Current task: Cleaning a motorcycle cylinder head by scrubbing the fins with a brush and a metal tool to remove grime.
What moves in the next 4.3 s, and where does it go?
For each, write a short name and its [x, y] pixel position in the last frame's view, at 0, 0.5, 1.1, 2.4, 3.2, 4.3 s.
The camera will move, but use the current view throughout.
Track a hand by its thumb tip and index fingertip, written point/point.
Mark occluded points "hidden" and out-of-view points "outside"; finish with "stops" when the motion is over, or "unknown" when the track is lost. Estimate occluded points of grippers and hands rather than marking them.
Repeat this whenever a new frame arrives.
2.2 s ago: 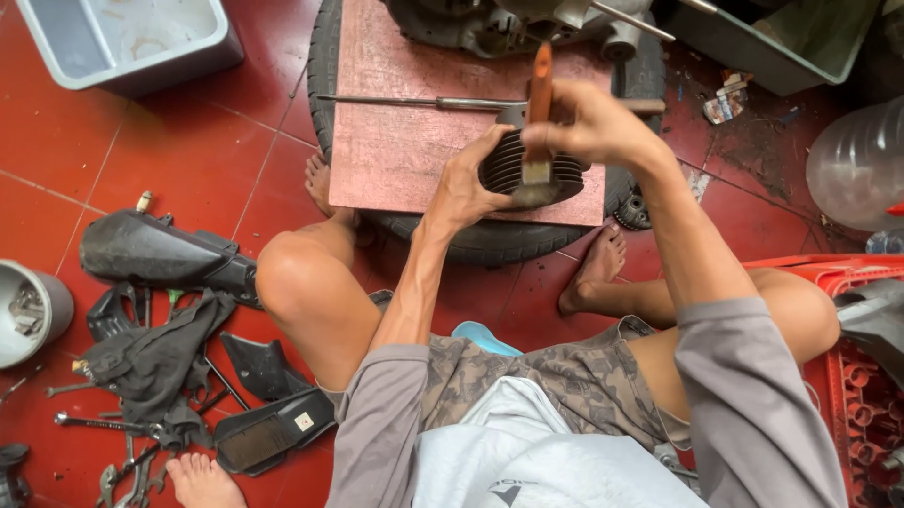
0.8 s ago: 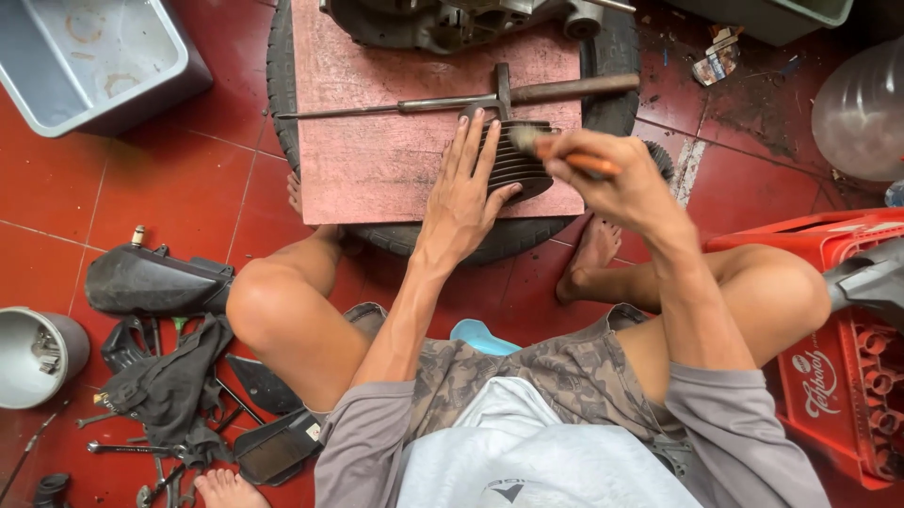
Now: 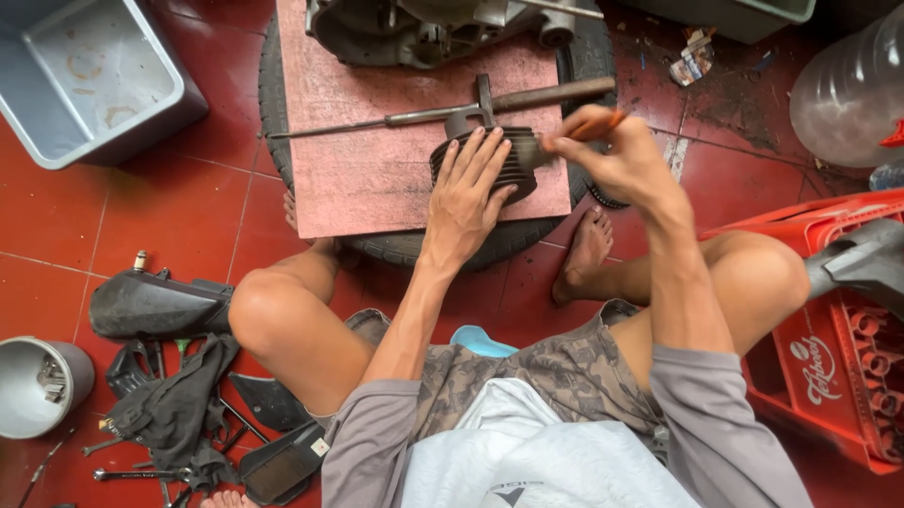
orange-handled paintbrush: [568, 137] [572, 155] [607, 164] [598, 123] [592, 134] [581, 164]
right hand: [549, 150]/[550, 141] [552, 165]/[549, 160] [608, 155]/[610, 155] [577, 115]/[579, 113] [577, 124]/[580, 125] [559, 176]/[568, 168]

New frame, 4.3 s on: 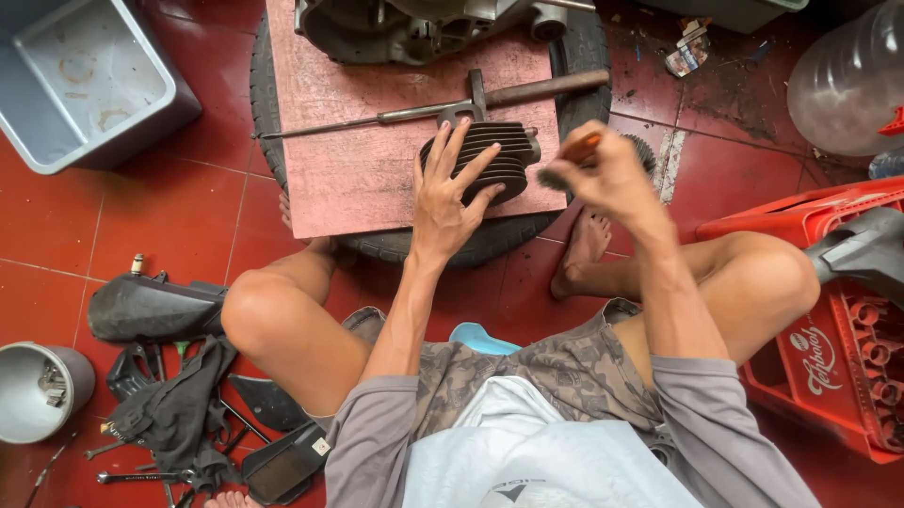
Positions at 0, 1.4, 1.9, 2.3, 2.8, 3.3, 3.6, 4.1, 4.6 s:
orange-handled paintbrush: [572, 157] [602, 127] [429, 127] [365, 166] [397, 195] [426, 166] [491, 144] [593, 132] [576, 155]
black finned engine cylinder: [479, 162] [476, 165] [464, 174] [478, 169] [486, 164] [472, 177] [475, 170] stops
left hand: [502, 185]/[500, 150] [501, 192]/[458, 130] [487, 200]/[436, 156] [486, 211]/[446, 174] [481, 201]/[444, 170] [485, 198]/[425, 141] [484, 198]/[424, 137] [488, 201]/[431, 140] [481, 195]/[426, 130]
right hand: [549, 170]/[559, 161] [577, 126]/[585, 127] [403, 146]/[406, 132] [367, 178]/[371, 175] [405, 202]/[395, 197] [430, 181]/[431, 175] [469, 159]/[470, 152] [572, 130]/[574, 131] [551, 148]/[551, 153]

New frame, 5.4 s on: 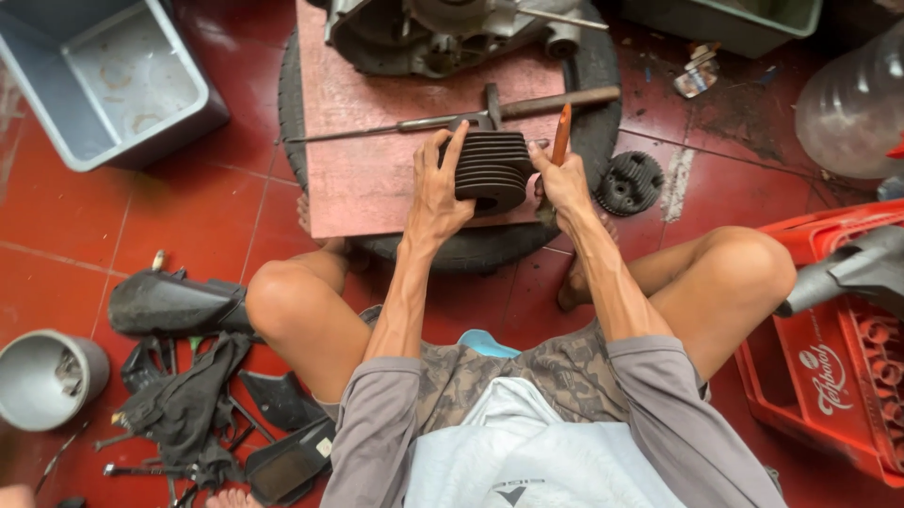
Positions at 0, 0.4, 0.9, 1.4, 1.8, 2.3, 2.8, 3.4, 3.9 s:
orange-handled paintbrush: [558, 158] [524, 131] [499, 148] [532, 125] [546, 147] [504, 182] [514, 175] [515, 170] [521, 171]
black finned engine cylinder: [487, 171] [479, 165] [476, 164] [471, 161] [470, 163] [459, 156] stops
left hand: [465, 195]/[468, 124] [469, 198]/[446, 126] [503, 195]/[469, 115] [454, 132]/[458, 112] [470, 140]/[472, 121] [459, 137]/[459, 114] stops
right hand: [534, 146]/[538, 168] [498, 135]/[515, 150] [477, 143]/[471, 122] [524, 114]/[496, 125] [506, 156]/[511, 152] [474, 184]/[466, 169] [480, 180]/[478, 175] [477, 175]/[476, 168] [485, 174]/[487, 174]

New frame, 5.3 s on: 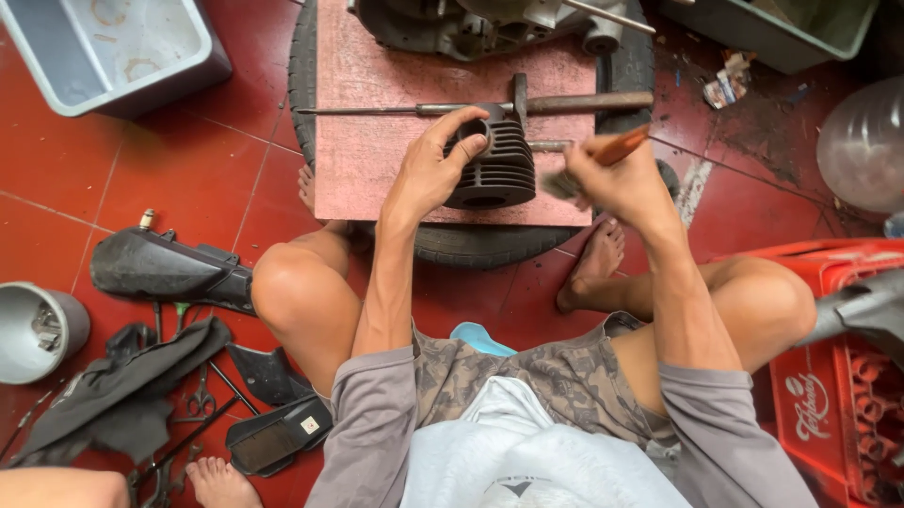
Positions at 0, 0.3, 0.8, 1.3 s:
orange-handled paintbrush: [596, 161] [595, 149] [575, 172] [540, 212]
right hand: [562, 153]/[579, 186] [556, 139]/[557, 164] [545, 155]/[541, 162] [534, 210]/[547, 192]

